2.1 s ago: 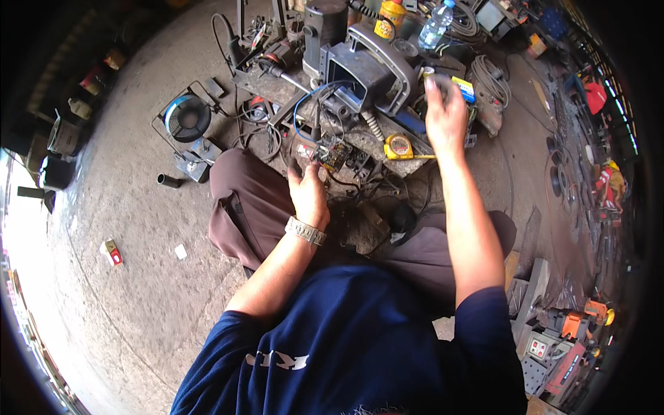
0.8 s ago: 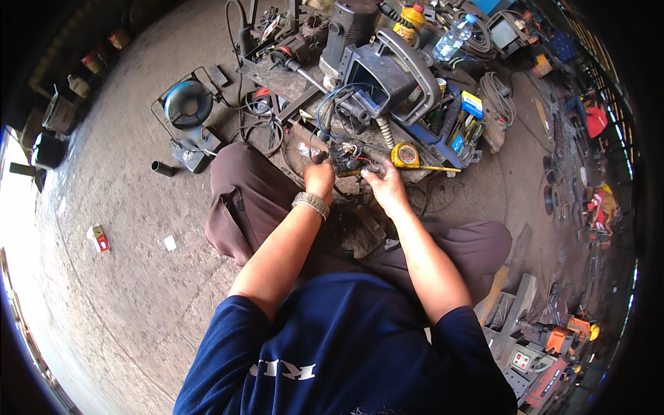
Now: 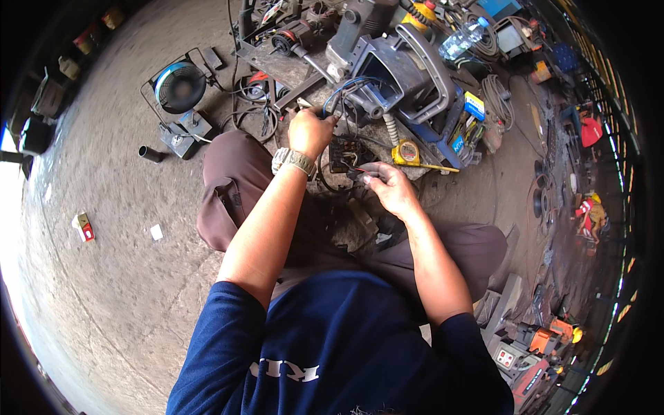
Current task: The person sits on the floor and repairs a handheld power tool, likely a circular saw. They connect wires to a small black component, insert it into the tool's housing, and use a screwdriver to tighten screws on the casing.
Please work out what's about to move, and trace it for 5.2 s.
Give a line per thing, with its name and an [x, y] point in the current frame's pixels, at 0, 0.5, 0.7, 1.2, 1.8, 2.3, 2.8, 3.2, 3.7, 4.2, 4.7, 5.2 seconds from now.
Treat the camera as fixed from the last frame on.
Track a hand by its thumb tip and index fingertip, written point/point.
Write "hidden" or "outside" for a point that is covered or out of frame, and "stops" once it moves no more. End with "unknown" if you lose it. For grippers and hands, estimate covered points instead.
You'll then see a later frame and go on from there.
black switch panel with red switches: [344, 156] [347, 162] [355, 172] [350, 163] [370, 163] [378, 163] [370, 195] [357, 201] [356, 198] [355, 187] [343, 189] [347, 194]
blue and black wire bundle: [332, 101] [351, 111] [363, 122] [374, 123] [412, 111] [403, 129] [379, 121] [368, 126] [381, 118] [369, 137] [396, 138] [388, 143]
small black electrical component: hidden hidden hidden hidden hidden hidden [373, 159] [370, 165] [367, 171] [379, 168] [391, 168] [386, 171]
left hand: [337, 119]/[321, 118] [332, 115]/[337, 118] [358, 146]/[356, 150] [327, 118]/[332, 118] [343, 103]/[338, 109] [376, 104]/[381, 108] [354, 131]/[367, 129] [343, 137]/[346, 131] [348, 134]/[356, 129] [355, 180]/[354, 172] [324, 163]/[360, 171] [330, 167]/[371, 174]
right hand: [365, 178]/[362, 169] [383, 147]/[374, 146] [373, 150]/[357, 152] [369, 150]/[359, 146] [449, 126]/[431, 128] [413, 161]/[407, 152] [386, 160]/[375, 156] [378, 170]/[367, 167] [359, 186]/[353, 166] [374, 172]/[372, 162] [389, 169]/[380, 177] [375, 177]/[369, 170]

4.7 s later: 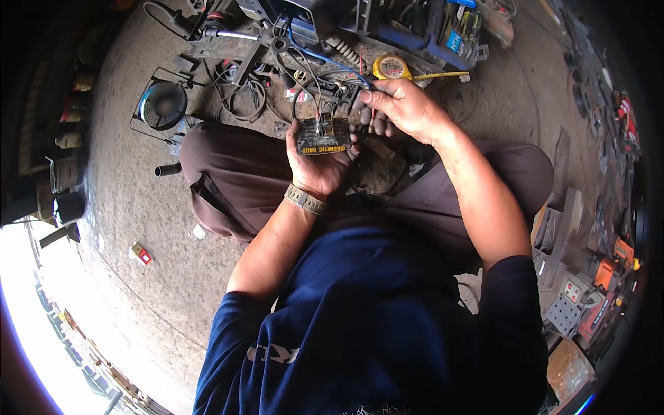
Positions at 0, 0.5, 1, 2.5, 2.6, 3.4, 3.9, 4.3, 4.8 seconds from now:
black switch panel with red switches: [323, 137] [328, 142] [332, 144] [329, 143] [330, 142] [330, 141] [337, 141] stops
blue and black wire bundle: [330, 62] [324, 71] [318, 77] [289, 94] [290, 92] [285, 94] stops
small black electrical component: [365, 95] [361, 101] [363, 104] [347, 108] [346, 106] [337, 92] stops
left hand: [291, 120]/[336, 111] [297, 121]/[347, 110] [301, 126]/[329, 111] [300, 124]/[333, 108] [299, 123]/[333, 106] [301, 125]/[336, 111] [313, 122]/[348, 114] [314, 120]/[352, 115] [319, 112]/[360, 113]
right hand: [360, 98]/[358, 110] [350, 112]/[342, 107] [348, 116]/[347, 106] [350, 118]/[344, 106] [349, 117]/[344, 107] [352, 114]/[350, 114] [351, 117]/[348, 117] [353, 119]/[347, 118] [358, 123]/[351, 119]

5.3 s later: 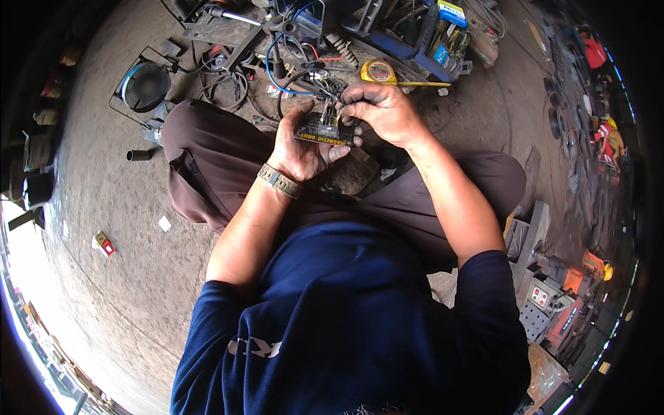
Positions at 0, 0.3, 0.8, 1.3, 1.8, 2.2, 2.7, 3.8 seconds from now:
black switch panel with red switches: [324, 131] [323, 132] [325, 127] [328, 124] [331, 134] [360, 126] [395, 123] [315, 94]
blue and black wire bundle: [276, 81] [277, 81] [282, 78] [286, 77] [305, 79] [318, 63] [368, 34] [297, 26]
left hand: [310, 100]/[349, 108] [306, 101]/[344, 108] [301, 101]/[335, 102] [302, 98]/[339, 100] [307, 107]/[331, 108] [331, 104]/[359, 101] [309, 77]/[333, 78] [297, 6]/outside
right hand: [344, 111]/[339, 108] [343, 110]/[338, 109] [347, 107]/[346, 106] [348, 104]/[349, 103] [344, 122]/[350, 125] [353, 150]/[358, 100] [396, 136]/[389, 99] [323, 103]/[317, 69]

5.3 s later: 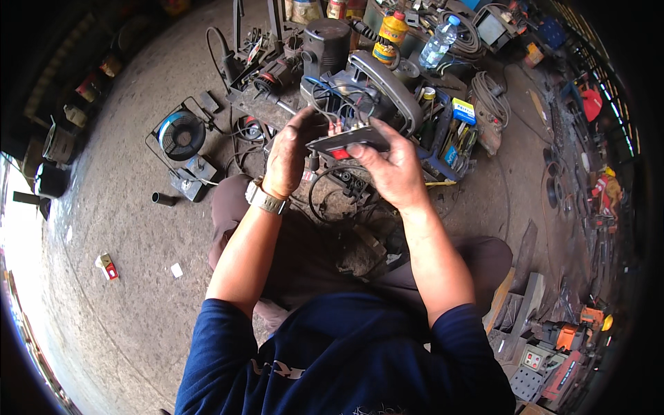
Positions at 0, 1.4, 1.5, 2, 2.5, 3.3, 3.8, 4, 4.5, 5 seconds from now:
black switch panel with red switches: [348, 143] [265, 149] [267, 148] [279, 150] [280, 138] [275, 138] [287, 131] [300, 138] [302, 134] [308, 128]
blue and black wire bundle: [330, 91] [269, 97] [273, 93] [289, 83] [283, 83] [286, 90] [286, 78] [289, 79] [294, 80] [297, 80]
left hand: [293, 132]/[316, 109] [226, 136]/[264, 124] [226, 135]/[266, 122] [235, 130]/[270, 119] [242, 125]/[278, 103] [264, 106]/[278, 120] [262, 103]/[287, 107] [273, 106]/[293, 108] [281, 109]/[300, 105] [284, 104]/[306, 113]
right hand: [349, 148]/[351, 125] [290, 123]/[304, 58] [284, 112]/[291, 57] [352, 123]/[357, 103] [364, 122]/[359, 106] [364, 151]/[361, 139] [358, 143]/[351, 133] [366, 141]/[360, 128] [359, 147]/[364, 141] [365, 164]/[365, 127]

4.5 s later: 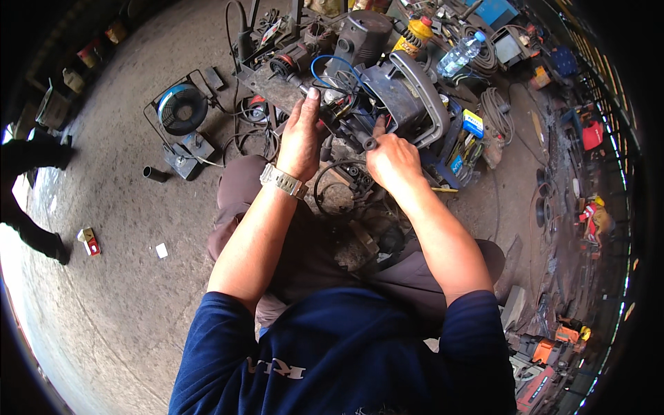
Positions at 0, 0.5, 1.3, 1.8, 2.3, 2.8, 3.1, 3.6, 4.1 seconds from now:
black switch panel with red switches: [324, 122] [331, 117] [350, 116] [349, 114] [322, 110] [323, 108] [325, 104] [339, 125] [347, 136]
blue and black wire bundle: [325, 65] [327, 66] [337, 66] [341, 67] [318, 64] [316, 66] [320, 64] [321, 77] [328, 82]
left hand: [309, 93]/[323, 92] [311, 89]/[328, 102] [326, 73]/[343, 91] [321, 74]/[348, 82] [300, 78]/[320, 70] [301, 79]/[323, 75] [301, 78]/[327, 77] [320, 94]/[338, 97] [345, 109]/[316, 106]
right hand: [377, 144]/[381, 139] [379, 161]/[384, 125] [373, 144]/[388, 113] [368, 162]/[386, 120] [362, 149]/[367, 129] [350, 172]/[372, 138] [358, 151]/[367, 139] [361, 176]/[371, 168] [352, 157]/[360, 153]

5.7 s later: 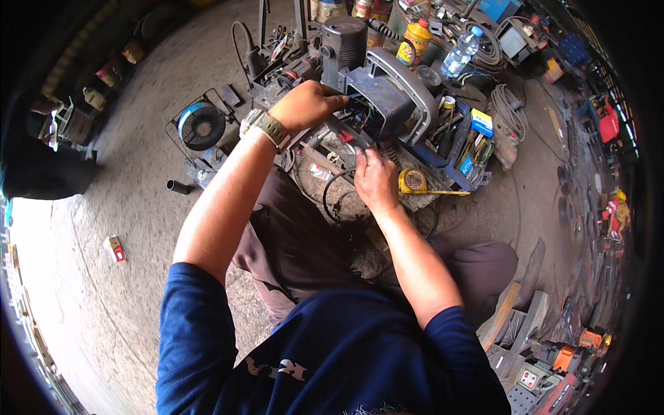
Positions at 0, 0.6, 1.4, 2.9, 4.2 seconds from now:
black switch panel with red switches: [350, 137] [353, 133] [354, 130] [373, 115] [378, 111]
left hand: [353, 101]/[342, 99] [351, 96]/[345, 91] [332, 105]/[339, 102] [359, 109]/[352, 97] [372, 117]/[358, 106]
right hand: [358, 152]/[362, 153] [360, 149]/[363, 153] [361, 147]/[363, 154] [374, 133]/[380, 144] [382, 133]/[395, 146]

